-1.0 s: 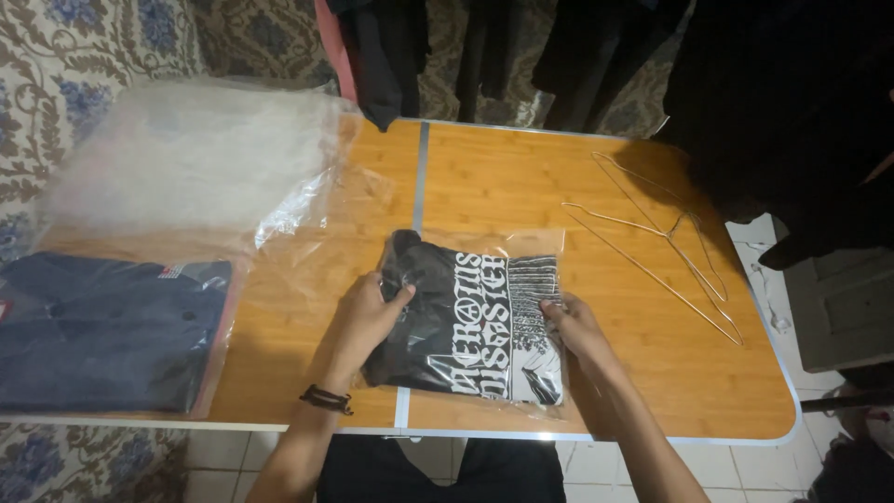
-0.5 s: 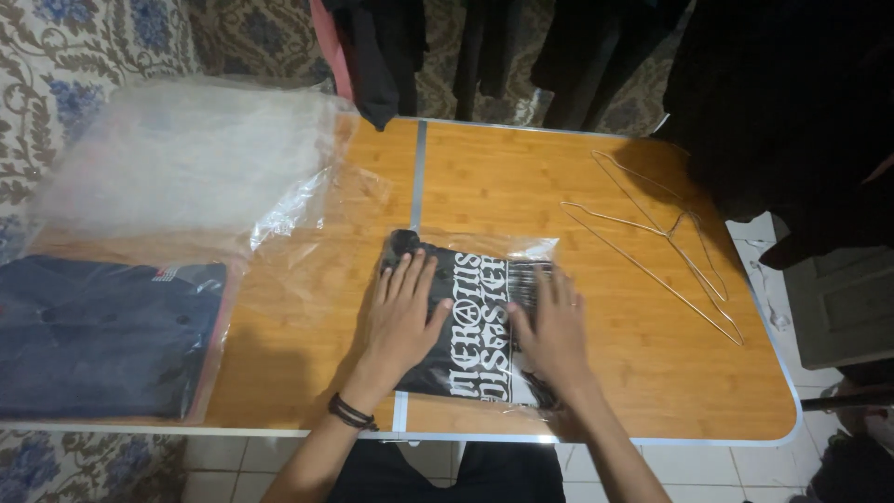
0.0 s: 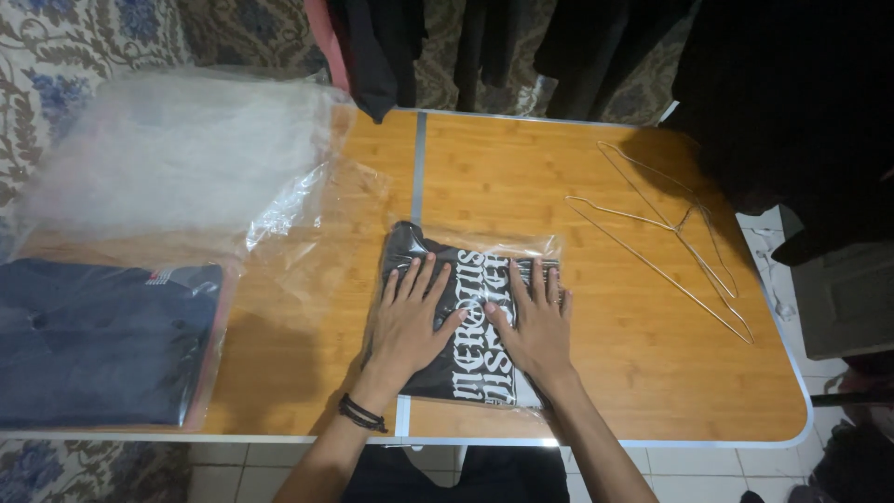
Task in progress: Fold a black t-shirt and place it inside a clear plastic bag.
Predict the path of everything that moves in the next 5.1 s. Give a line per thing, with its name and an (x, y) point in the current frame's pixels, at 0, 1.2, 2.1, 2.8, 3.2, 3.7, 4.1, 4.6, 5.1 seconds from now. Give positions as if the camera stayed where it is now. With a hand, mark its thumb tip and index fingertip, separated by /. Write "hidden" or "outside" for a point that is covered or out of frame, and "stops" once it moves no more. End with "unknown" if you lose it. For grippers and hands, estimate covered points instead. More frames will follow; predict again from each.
black printed t-shirt in clear plastic bag: (471, 323) (471, 323) (471, 323) (471, 323) (471, 323) (471, 323) (470, 320) (469, 322) (382, 290)
left hand: (464, 313)/(444, 263) (462, 276)/(440, 241) (467, 245)/(450, 218) (467, 247)/(449, 219) (468, 250)/(449, 221) (393, 271)/(374, 252) (392, 310)/(371, 304) (404, 307)/(384, 292) (303, 297)/(273, 274)
right hand: (488, 305)/(515, 263) (486, 286)/(523, 245) (492, 246)/(514, 222) (493, 248)/(514, 225) (499, 242)/(519, 220) (526, 279)/(565, 250) (534, 310)/(574, 293) (536, 315)/(545, 290) (475, 288)/(487, 263)

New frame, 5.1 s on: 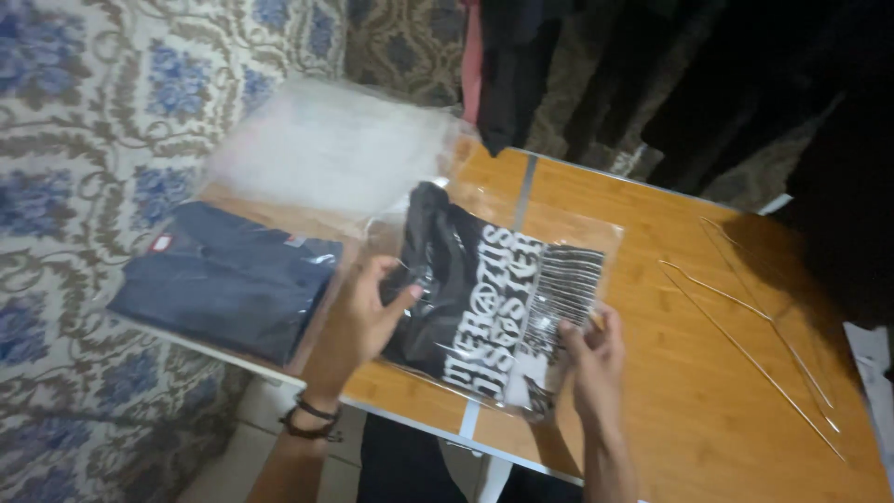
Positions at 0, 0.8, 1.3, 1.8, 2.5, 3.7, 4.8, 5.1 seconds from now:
black printed t-shirt in clear plastic bag: (489, 300) (214, 276) (233, 278) (248, 271) (247, 272) (225, 275) stops
left hand: (415, 289)/(395, 264) (140, 260)/(108, 242) (157, 265)/(147, 257) (170, 249)/(158, 240) (171, 240)/(140, 224) (238, 216)/(230, 193) (296, 225)/(298, 213) (466, 324)/(468, 299)
right hand: (566, 323)/(582, 303) (286, 286)/(306, 256) (294, 284)/(318, 255) (334, 247)/(338, 247) (323, 263)/(345, 241) (262, 266)/(291, 228) (411, 292)/(419, 253) (503, 360)/(516, 328)

